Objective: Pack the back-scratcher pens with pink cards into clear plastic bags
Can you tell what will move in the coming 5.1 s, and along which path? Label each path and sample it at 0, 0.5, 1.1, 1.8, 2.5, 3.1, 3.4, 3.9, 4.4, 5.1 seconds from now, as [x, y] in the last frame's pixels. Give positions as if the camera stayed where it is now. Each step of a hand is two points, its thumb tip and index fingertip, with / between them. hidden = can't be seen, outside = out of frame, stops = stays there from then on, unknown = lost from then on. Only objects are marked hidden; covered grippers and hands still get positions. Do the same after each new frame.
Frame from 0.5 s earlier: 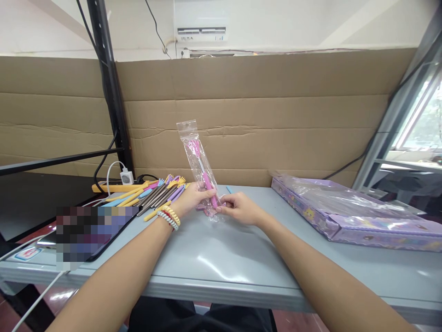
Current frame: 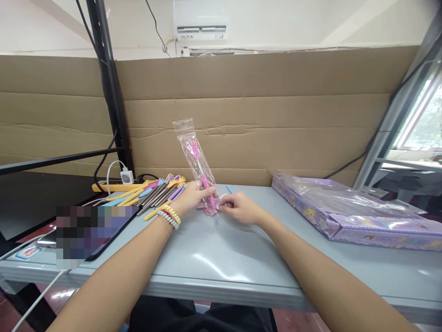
left hand: [221, 188]/[217, 195] [220, 186]/[216, 195] [221, 188]/[217, 194] [222, 189]/[218, 198] [223, 192]/[218, 197] [223, 193]/[216, 199] [222, 192]/[216, 198] [224, 195]/[219, 199] [224, 193]/[216, 199] [226, 196]/[218, 201]
right hand: [220, 208]/[223, 214] [217, 212]/[222, 212] [215, 213]/[224, 208] [216, 210]/[225, 206] [216, 205]/[228, 203] [216, 206]/[227, 203] [217, 203]/[227, 203] [217, 204]/[229, 203] [218, 203]/[226, 203] [216, 204]/[224, 217]

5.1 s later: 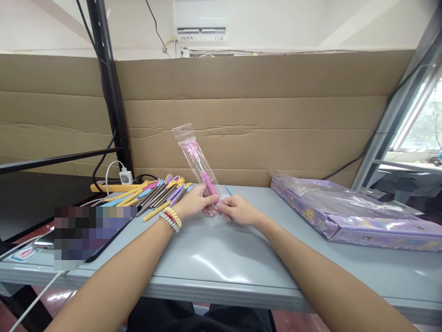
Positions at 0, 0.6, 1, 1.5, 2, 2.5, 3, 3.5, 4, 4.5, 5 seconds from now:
pink back-scratcher pen: [204, 174] [203, 175] [201, 175] [200, 174] [199, 171] [201, 175] [204, 176] [204, 176] [207, 176] [190, 173] [207, 175]
clear plastic bag: [200, 168] [198, 167] [197, 167] [194, 165] [194, 164] [197, 168] [200, 168] [201, 167] [207, 171] [187, 169] [204, 166]
left hand: [226, 197]/[218, 202] [225, 198]/[217, 205] [225, 199]/[218, 206] [225, 198]/[219, 203] [225, 195]/[218, 201] [222, 191]/[214, 185] [222, 194]/[217, 195] [224, 194]/[216, 201] [223, 192]/[216, 202] [207, 180]/[202, 189] [219, 195]/[212, 200]
right hand: [215, 205]/[223, 217] [214, 208]/[216, 216] [215, 208]/[214, 216] [215, 208]/[215, 215] [215, 207]/[215, 214] [214, 208]/[218, 217] [214, 212]/[228, 217] [215, 212]/[226, 218] [214, 211]/[219, 219] [220, 208]/[210, 201] [216, 207]/[214, 207]

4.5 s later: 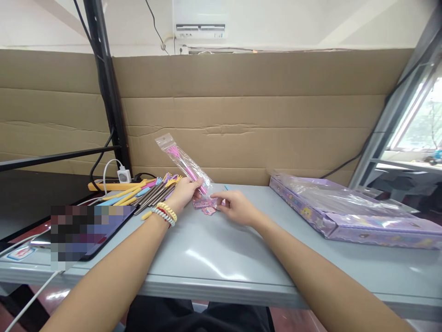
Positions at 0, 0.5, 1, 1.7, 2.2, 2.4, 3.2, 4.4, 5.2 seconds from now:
pink back-scratcher pen: [189, 172] [206, 174] [210, 176] [211, 178] [213, 180] [213, 179] [210, 175] [205, 174] [208, 178]
clear plastic bag: [186, 167] [203, 165] [208, 166] [211, 167] [213, 168] [213, 167] [207, 163] [201, 165] [203, 168]
left hand: [206, 178]/[200, 188] [218, 193]/[211, 199] [222, 196]/[215, 201] stops
right hand: [218, 207]/[209, 199] [215, 205]/[213, 206] [217, 206]/[216, 212] [217, 208]/[217, 213] [217, 209]/[220, 215] [217, 208]/[218, 214] [218, 201]/[222, 203] [217, 197]/[228, 210] [219, 197]/[226, 210]

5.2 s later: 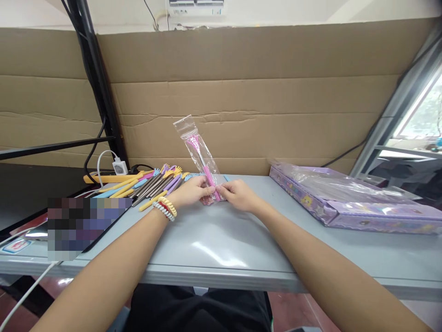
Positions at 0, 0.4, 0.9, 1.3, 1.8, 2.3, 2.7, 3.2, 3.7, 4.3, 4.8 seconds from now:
pink back-scratcher pen: [206, 168] [206, 167] [208, 166] [208, 166] [206, 169] [189, 168] [172, 171] [165, 170] [169, 172] [199, 180] [197, 185]
clear plastic bag: [201, 158] [202, 156] [203, 155] [205, 156] [202, 156] [189, 160] [173, 165] [165, 167] [169, 169] [204, 177] [202, 181]
left hand: [221, 189]/[216, 193] [221, 189]/[215, 193] [223, 191]/[218, 192] [221, 191]/[217, 192] [214, 174]/[211, 173] [194, 169]/[192, 168] [181, 168]/[175, 170] [179, 178]/[167, 175] [181, 181]/[171, 176] [205, 178]/[197, 188] [204, 185]/[194, 191]
right hand: [218, 188]/[225, 200] [216, 187]/[225, 200] [216, 186]/[224, 198] [215, 188]/[221, 202] [213, 192]/[223, 206] [213, 195]/[227, 203] [213, 195]/[226, 203] [215, 196]/[227, 203] [217, 198]/[227, 203] [224, 182]/[227, 187] [223, 199]/[230, 199]

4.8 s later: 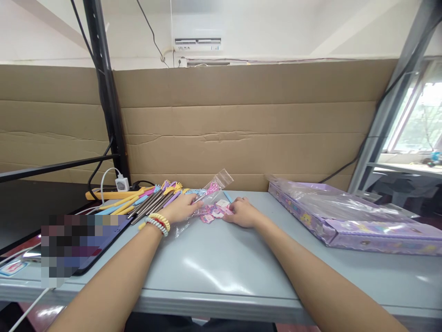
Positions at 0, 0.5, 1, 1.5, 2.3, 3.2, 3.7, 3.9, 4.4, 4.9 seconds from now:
pink back-scratcher pen: [197, 202] [197, 203] [198, 204] [201, 209] stops
clear plastic bag: [202, 198] [202, 200] [204, 202] [206, 208] stops
pink card: [225, 210] [227, 210] [234, 194] [238, 195] [242, 189] [244, 190] [246, 190] [243, 190] [237, 191] [235, 194]
left hand: [204, 202]/[194, 208] [205, 205]/[195, 210] [206, 208]/[197, 212] [211, 213]/[199, 220] [210, 214]/[199, 221] [209, 214]/[197, 218] stops
right hand: [223, 216]/[230, 216] [228, 219]/[229, 213] [233, 200]/[233, 201] [238, 203]/[241, 202] [242, 195]/[238, 197] [245, 195]/[240, 194] [247, 193]/[246, 194] [244, 194]/[247, 197] [238, 195]/[242, 193] [235, 197]/[242, 200]

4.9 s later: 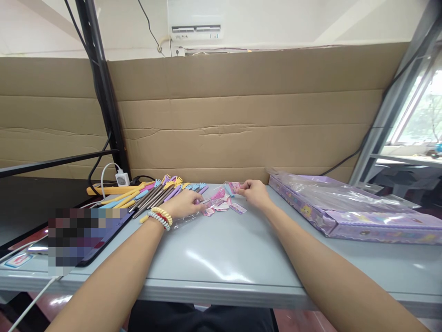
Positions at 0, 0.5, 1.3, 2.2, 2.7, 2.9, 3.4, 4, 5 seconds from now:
pink back-scratcher pen: [200, 204] [200, 203] [199, 204] [200, 205] [200, 203] [200, 202] [187, 191] [199, 188] [204, 183]
clear plastic bag: [205, 203] [205, 201] [205, 202] [205, 203] [205, 201] [205, 199] [186, 187] [193, 181] [202, 175]
pink card: [235, 187] [233, 187] [233, 188] [235, 189] [233, 186] [229, 184] [177, 162] [172, 156] [188, 143]
left hand: [209, 206]/[199, 211] [209, 206]/[198, 211] [209, 205]/[198, 211] [210, 209]/[202, 213] [209, 205]/[201, 210] [209, 202]/[201, 207] [193, 178]/[192, 186] [202, 181]/[199, 182] [216, 193]/[210, 187]
right hand: [235, 191]/[242, 193] [235, 188]/[236, 193] [237, 186]/[230, 188] [235, 190]/[242, 197] [231, 187]/[235, 192] [231, 186]/[232, 187] [199, 218]/[196, 193] [209, 212]/[206, 198] [214, 202]/[215, 205]

